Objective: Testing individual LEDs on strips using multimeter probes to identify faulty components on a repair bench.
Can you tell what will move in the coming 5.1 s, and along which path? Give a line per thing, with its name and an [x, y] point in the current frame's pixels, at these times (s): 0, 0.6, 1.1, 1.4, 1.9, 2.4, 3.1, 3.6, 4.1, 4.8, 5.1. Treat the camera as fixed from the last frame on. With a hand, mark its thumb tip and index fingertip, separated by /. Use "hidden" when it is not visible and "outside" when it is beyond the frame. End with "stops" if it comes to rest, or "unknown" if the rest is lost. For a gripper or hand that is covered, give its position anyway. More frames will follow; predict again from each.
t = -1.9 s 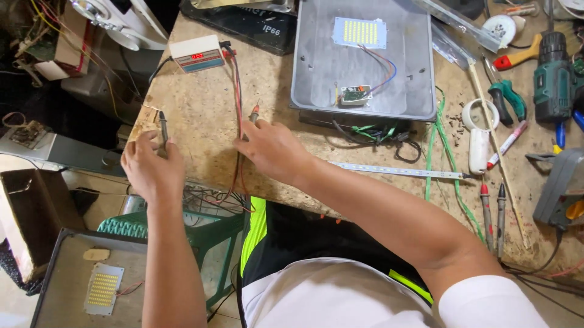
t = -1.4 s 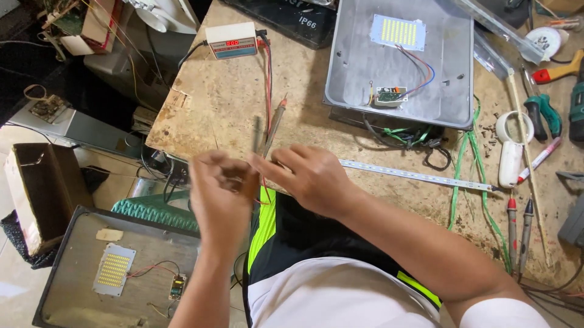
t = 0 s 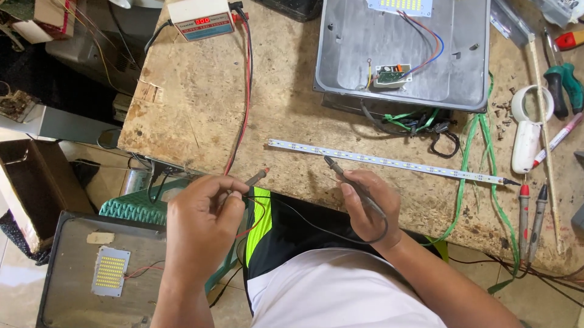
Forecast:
gray test probe with red tip and red lead: [245, 185] [262, 167] [237, 167] [232, 176] [241, 173] [241, 173] [243, 175] [242, 176] [242, 176] [240, 175] [246, 175]
gray test probe with black tip and black lead: [351, 183] [350, 184] [330, 183] [317, 178] [314, 178] [316, 179] [315, 179] [315, 180] [316, 180] [323, 182] [323, 180]
left hand: [232, 196]/[247, 195] [244, 174]/[272, 162] [258, 161]/[255, 157] [251, 163]/[245, 159] [260, 161]/[255, 157] [260, 161]/[255, 158] [261, 163]/[257, 159] [262, 163]/[257, 161] [261, 162]/[258, 160] [258, 162]/[255, 159] [264, 163]/[260, 160]
right hand: [347, 188]/[345, 175] [344, 188]/[343, 176] [324, 183]/[325, 172] [309, 176]/[308, 166] [306, 177]/[306, 167] [306, 179]/[305, 168] [306, 179]/[306, 169] [305, 181]/[307, 170] [307, 179]/[306, 168] [317, 177]/[315, 168] [316, 177]/[315, 169]

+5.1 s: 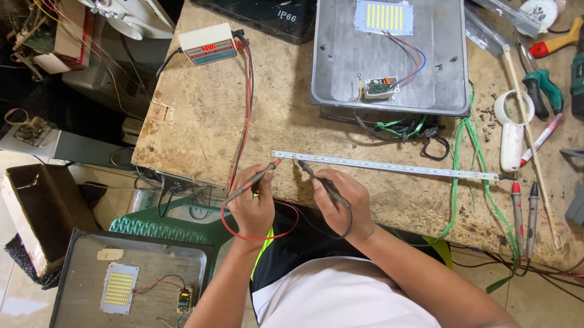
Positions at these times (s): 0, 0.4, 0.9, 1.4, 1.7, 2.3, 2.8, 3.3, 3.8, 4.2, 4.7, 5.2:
gray test probe with red tip and red lead: [252, 181] [255, 182] [256, 181] [256, 181] [256, 181] [255, 181] [255, 182] [263, 182] stops
left hand: [268, 169]/[265, 167] [273, 168]/[269, 167] [273, 169]/[269, 168] [273, 169]/[268, 168] [273, 169]/[269, 168] [273, 169]/[269, 168] [273, 170]/[268, 168] [280, 169]/[275, 167] stops
right hand: [317, 180]/[315, 173] [316, 180]/[315, 173] [317, 180]/[315, 172] [317, 179]/[315, 172] [316, 180]/[315, 172] [317, 179]/[315, 171] [329, 180]/[326, 175] stops

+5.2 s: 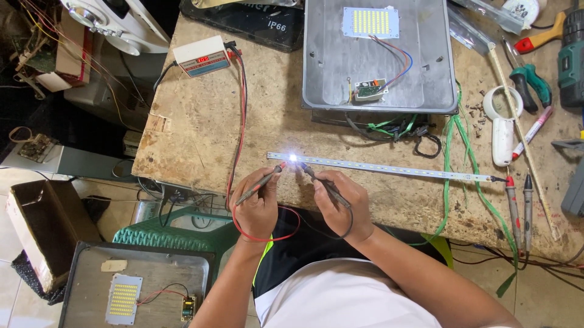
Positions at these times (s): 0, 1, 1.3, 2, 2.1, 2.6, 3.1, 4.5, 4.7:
gray test probe with black tip and black lead: [325, 185] [326, 186] [326, 186] [333, 187] [332, 186] [334, 187] [335, 187] [339, 188] [339, 188]
right hand: [318, 183]/[316, 176] [320, 180]/[316, 173] [319, 182]/[317, 175] [326, 183]/[324, 177] [325, 183]/[324, 176] [325, 184]/[323, 177] [325, 185]/[323, 177] [335, 181]/[332, 176] [335, 181]/[333, 176]

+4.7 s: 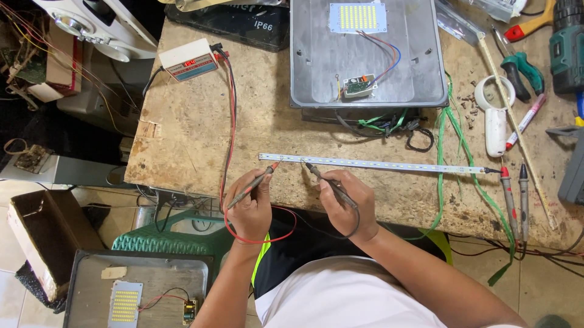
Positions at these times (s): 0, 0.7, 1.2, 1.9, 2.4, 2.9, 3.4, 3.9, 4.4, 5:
gray test probe with black tip and black lead: [331, 186] [331, 186] [331, 186] [331, 186] [333, 186] [333, 186] [332, 186] [317, 180] stops
right hand: [327, 179]/[324, 174] [325, 181]/[324, 175] [326, 181]/[323, 176] [326, 181]/[324, 175] [326, 180]/[324, 175] [326, 181]/[323, 175] [325, 181]/[324, 175] [311, 176]/[308, 170] [307, 175]/[305, 169] [305, 176]/[305, 170]

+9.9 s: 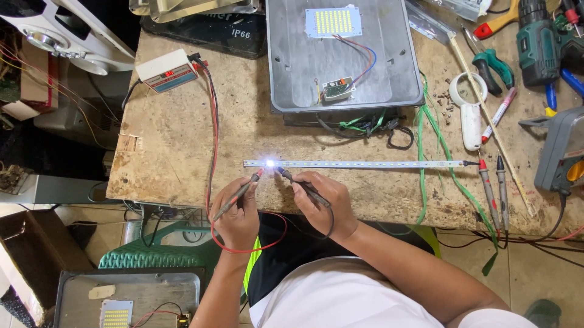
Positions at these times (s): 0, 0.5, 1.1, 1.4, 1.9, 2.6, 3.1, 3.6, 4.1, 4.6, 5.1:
gray test probe with black tip and black lead: [303, 187] [303, 187] [303, 186] [303, 187] [303, 187] [303, 186] [303, 187] [309, 187] [310, 187] [311, 188] [316, 189]
right hand: [295, 183]/[294, 176] [295, 184]/[295, 177] [295, 183]/[294, 177] [295, 184]/[294, 177] [295, 183]/[294, 177] [294, 183]/[293, 177] [294, 184]/[294, 178] [302, 184]/[301, 179] [301, 183]/[301, 179] [301, 185]/[301, 181] [307, 185]/[306, 181]

